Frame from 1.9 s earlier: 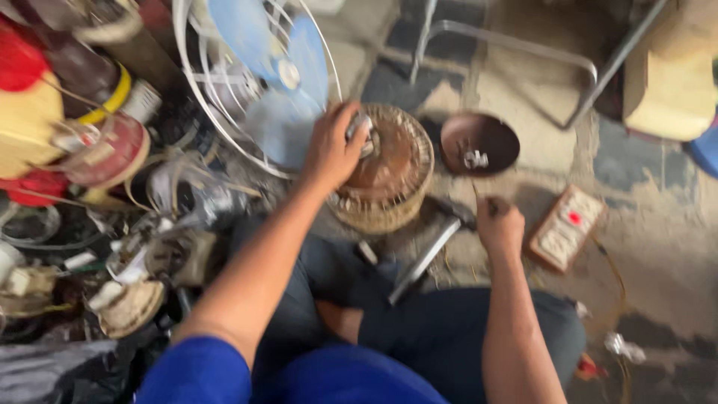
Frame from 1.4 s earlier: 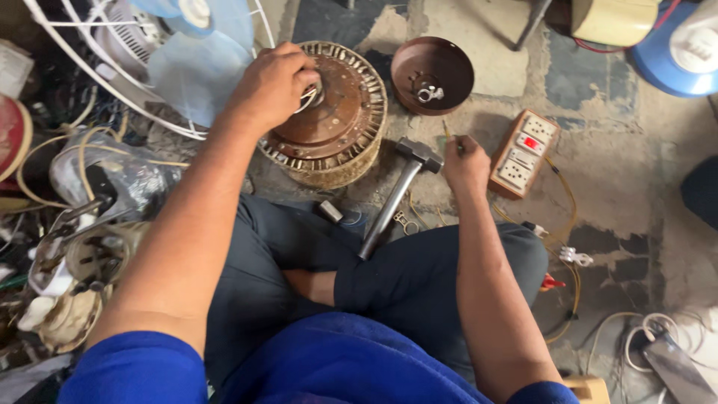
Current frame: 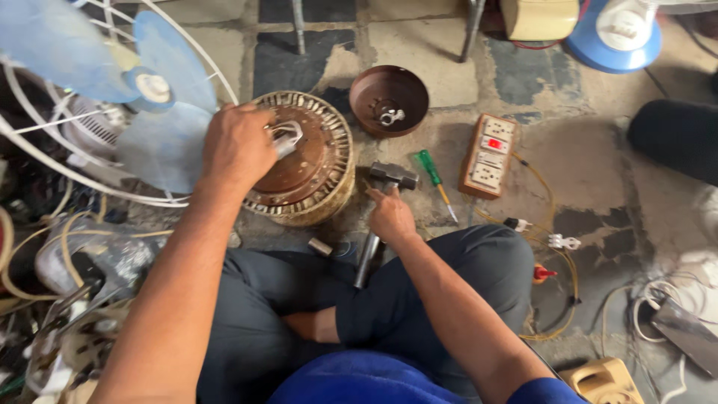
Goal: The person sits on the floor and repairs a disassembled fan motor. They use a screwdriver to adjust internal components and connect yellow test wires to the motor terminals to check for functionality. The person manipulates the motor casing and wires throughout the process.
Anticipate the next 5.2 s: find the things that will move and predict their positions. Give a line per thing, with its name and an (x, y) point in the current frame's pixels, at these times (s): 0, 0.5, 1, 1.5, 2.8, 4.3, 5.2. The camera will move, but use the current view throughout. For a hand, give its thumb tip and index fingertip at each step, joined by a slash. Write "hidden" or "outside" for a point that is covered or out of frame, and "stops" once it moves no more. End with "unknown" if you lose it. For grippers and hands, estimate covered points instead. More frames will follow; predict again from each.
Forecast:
yellow test wires with plug: (572, 286) (572, 286) (572, 286) (555, 239) (464, 171) (380, 252) (366, 255)
left hand: (269, 131)/(272, 124) (290, 107)/(274, 106) (349, 282)/(345, 276) (371, 271)/(367, 268) (376, 241)/(379, 224) (367, 232)/(368, 223) (278, 251)/(282, 244)
right hand: (379, 209)/(370, 185) (370, 199)/(375, 172) (516, 185)/(513, 173) (529, 200)/(523, 191) (471, 193)/(469, 187) (394, 220)/(396, 199) (571, 174)/(568, 164)

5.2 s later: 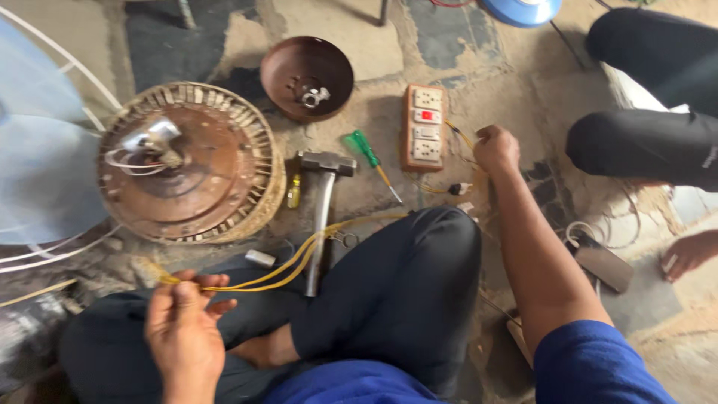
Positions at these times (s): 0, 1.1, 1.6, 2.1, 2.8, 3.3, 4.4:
green-handled screwdriver: (374, 164) (374, 164) (374, 164) (374, 164) (340, 155) (335, 154) outside
yellow test wires with plug: (294, 267) (256, 266) (233, 272) (233, 275) (223, 300) (200, 315) (216, 295)
left hand: (186, 285)/(190, 275) (107, 285)/(106, 285) (39, 311)/(50, 318) (60, 298)/(56, 295) (94, 292)/(90, 291) (70, 300)/(85, 307) (110, 293)/(117, 286)
right hand: (481, 141)/(477, 131) (510, 151)/(509, 141) (492, 127)/(498, 105) (440, 147)/(448, 139) (370, 144)/(373, 134) (369, 129)/(381, 116) (179, 15)/(153, 27)

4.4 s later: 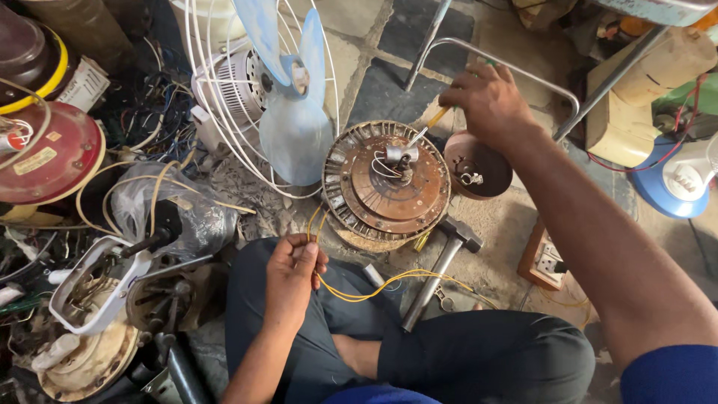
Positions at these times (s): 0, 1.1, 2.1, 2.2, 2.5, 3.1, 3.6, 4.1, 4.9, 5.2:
brown fan motor with capacitor: (395, 183) (402, 184) (400, 180) (396, 179) (414, 188) (480, 198) (491, 196) (486, 194) (482, 191) (481, 192)
green-handled screwdriver: (439, 116) (424, 108) (433, 177) (436, 181) (465, 245) (514, 239) (525, 232) (520, 230) stops
yellow test wires with plug: (376, 291) (378, 292) (378, 296) (380, 294) (393, 291) (470, 214) (481, 246) (491, 250) stops
left hand: (313, 245)/(316, 243) (316, 249)/(319, 248) (325, 239)/(323, 235) (326, 235)/(325, 235) (356, 224)/(351, 229) (464, 218)/(458, 215) (479, 187)/(471, 184) (473, 195)/(472, 187) (467, 196)/(467, 190) (467, 194)/(466, 189)
right hand: (467, 104)/(444, 102) (453, 91)/(421, 100) (436, 181)/(440, 192) (430, 176)/(433, 193) (452, 202)/(447, 229) (506, 230)/(492, 248) (524, 230)/(506, 248) stops

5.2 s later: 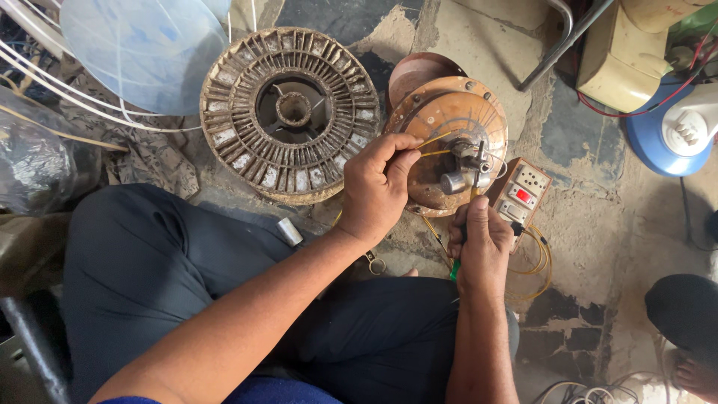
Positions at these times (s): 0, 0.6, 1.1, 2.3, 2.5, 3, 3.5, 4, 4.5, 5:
brown fan motor with capacitor: (448, 145) (449, 143) (450, 146) (454, 153) (452, 152) (454, 156) (457, 167) (458, 169) (458, 169) (434, 151)
yellow test wires with plug: (432, 231) (435, 230) (436, 230) (438, 234) (438, 233) (446, 235) (447, 160) (450, 161) (452, 163) (311, 266)
left hand: (416, 150)/(415, 144) (420, 160)/(422, 158) (420, 159)/(420, 156) (429, 156)/(428, 149) (429, 155)/(427, 147) (430, 156)/(429, 150) (432, 161)/(433, 154) (433, 163)/(434, 156) (435, 162)/(435, 157) (235, 160)/(242, 162)
right hand: (484, 198)/(459, 222) (486, 197)/(460, 221) (486, 196)/(460, 220) (482, 198)/(457, 221) (482, 198)/(457, 221) (480, 198)/(455, 221) (478, 201)/(453, 224) (477, 202)/(451, 222) (477, 202)/(451, 223) (467, 213)/(442, 232)

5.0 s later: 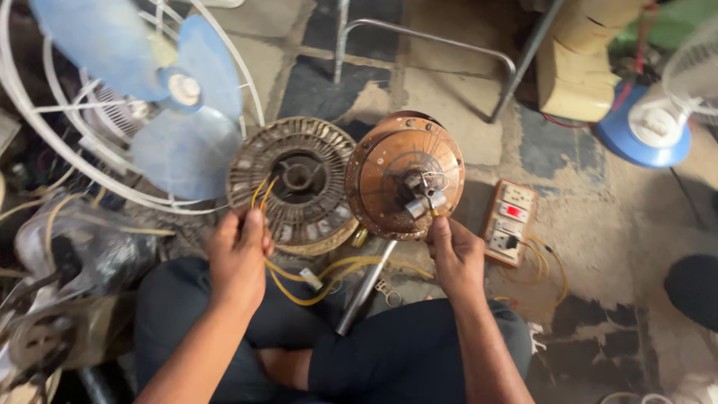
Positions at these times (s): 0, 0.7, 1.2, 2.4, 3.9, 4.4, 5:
brown fan motor with capacitor: (405, 176) (271, 180) (259, 182) (277, 190) (277, 190) (277, 190) (293, 184)
green-handled screwdriver: (436, 215) (349, 168) (331, 132) (322, 377) stops
yellow test wires with plug: (325, 283) (318, 300) (311, 303) (311, 298) (289, 310) (288, 304) (288, 304)
left hand: (257, 211)/(263, 213) (221, 253)/(231, 254) (217, 256)/(228, 256) (237, 248)/(242, 248) (241, 276)/(213, 259) (301, 175)/(317, 143) (296, 163)/(280, 140)
right hand: (441, 217)/(428, 237) (333, 174)/(347, 174) (334, 137)/(333, 125) (487, 248)/(501, 232) (356, 234)/(356, 215) (353, 223)/(364, 229) (358, 223)/(368, 217)

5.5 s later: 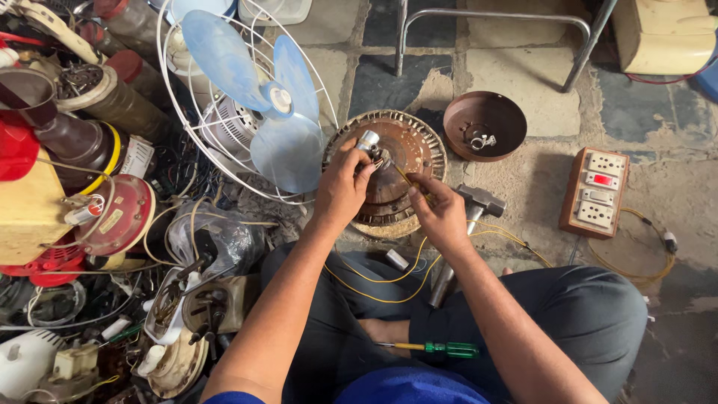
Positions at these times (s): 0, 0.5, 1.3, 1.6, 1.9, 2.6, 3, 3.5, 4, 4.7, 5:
small yellow screwdriver: (413, 184) (414, 184) (417, 180) (414, 177) (411, 175) (412, 177) (414, 175) (417, 169) (424, 170) (419, 170) (415, 170)

